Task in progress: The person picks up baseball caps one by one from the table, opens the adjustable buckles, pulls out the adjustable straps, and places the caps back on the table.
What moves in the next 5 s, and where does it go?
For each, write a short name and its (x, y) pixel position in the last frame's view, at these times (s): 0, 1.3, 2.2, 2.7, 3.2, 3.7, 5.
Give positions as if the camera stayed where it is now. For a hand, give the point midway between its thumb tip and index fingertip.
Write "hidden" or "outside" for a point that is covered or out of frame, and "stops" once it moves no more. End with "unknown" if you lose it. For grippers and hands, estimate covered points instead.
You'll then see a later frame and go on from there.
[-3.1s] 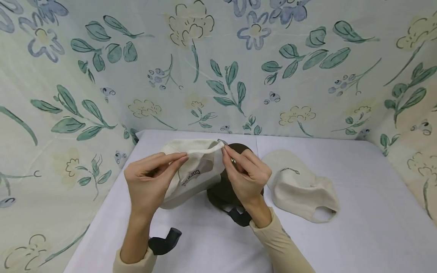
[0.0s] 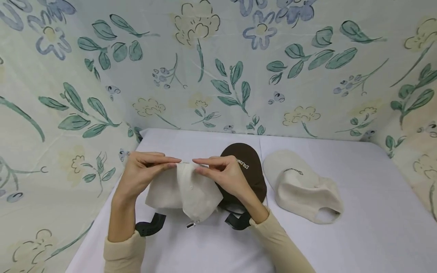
white Colorado baseball cap: (185, 190) (180, 187) (181, 163) stops
left hand: (178, 165) (162, 164) (167, 145) (165, 159) (166, 163) (168, 166) (215, 173)
right hand: (198, 167) (182, 164) (182, 143) (180, 158) (181, 163) (181, 167) (253, 178)

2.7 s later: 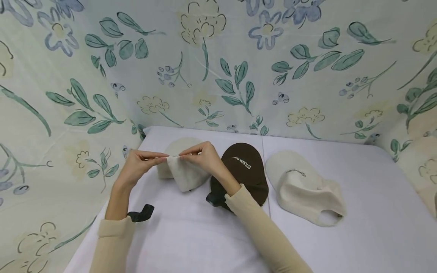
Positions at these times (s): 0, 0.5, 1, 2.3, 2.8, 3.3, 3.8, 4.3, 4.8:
brown Colorado baseball cap: (242, 175) (242, 175) (242, 175) (242, 175) (242, 175) (242, 175) (242, 175) (244, 179) (244, 184)
left hand: (168, 157) (169, 161) (170, 165) (217, 172) (232, 182) (233, 185) (234, 186) (234, 182) (236, 176)
right hand: (183, 157) (184, 161) (184, 165) (255, 179) (251, 188) (247, 190) (247, 188) (248, 187) (253, 182)

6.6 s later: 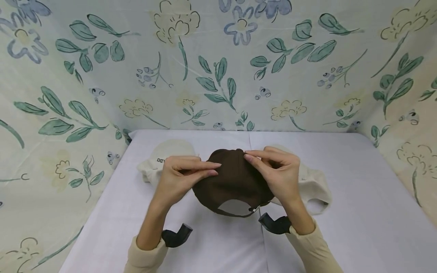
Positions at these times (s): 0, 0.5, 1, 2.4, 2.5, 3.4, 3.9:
brown Colorado baseball cap: (233, 181) (237, 176) (236, 175) (228, 172) (227, 171) (214, 164) (211, 163)
left hand: (219, 171) (221, 178) (218, 177) (212, 153) (210, 151) (193, 144) (190, 143)
right hand: (251, 156) (255, 155) (254, 156) (246, 156) (246, 160) (231, 188) (228, 189)

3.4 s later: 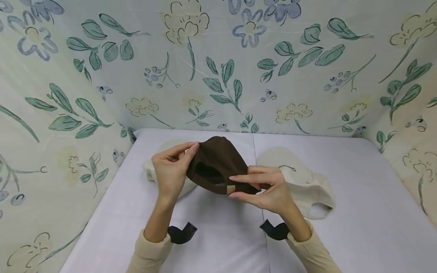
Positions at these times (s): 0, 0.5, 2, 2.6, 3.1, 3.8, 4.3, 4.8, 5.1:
brown Colorado baseball cap: (219, 165) (217, 165) (218, 158) (222, 157) (221, 157) (219, 156) stops
left hand: (199, 145) (196, 144) (200, 146) (232, 176) (233, 178) (226, 173) (225, 172) (225, 172) (228, 173)
right hand: (236, 190) (233, 191) (236, 182) (240, 177) (239, 177) (243, 174) (244, 176) (245, 175) (244, 172)

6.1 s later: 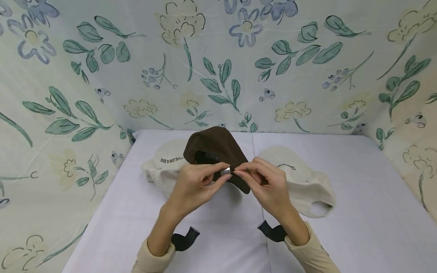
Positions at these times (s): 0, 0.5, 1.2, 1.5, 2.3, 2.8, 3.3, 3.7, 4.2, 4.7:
left hand: (233, 174) (229, 169) (229, 166) (229, 166) (231, 165) (231, 165) (228, 165) stops
right hand: (240, 174) (242, 173) (239, 175) (240, 174) (241, 174) (241, 174) (240, 176) (238, 176) (241, 173) (247, 168)

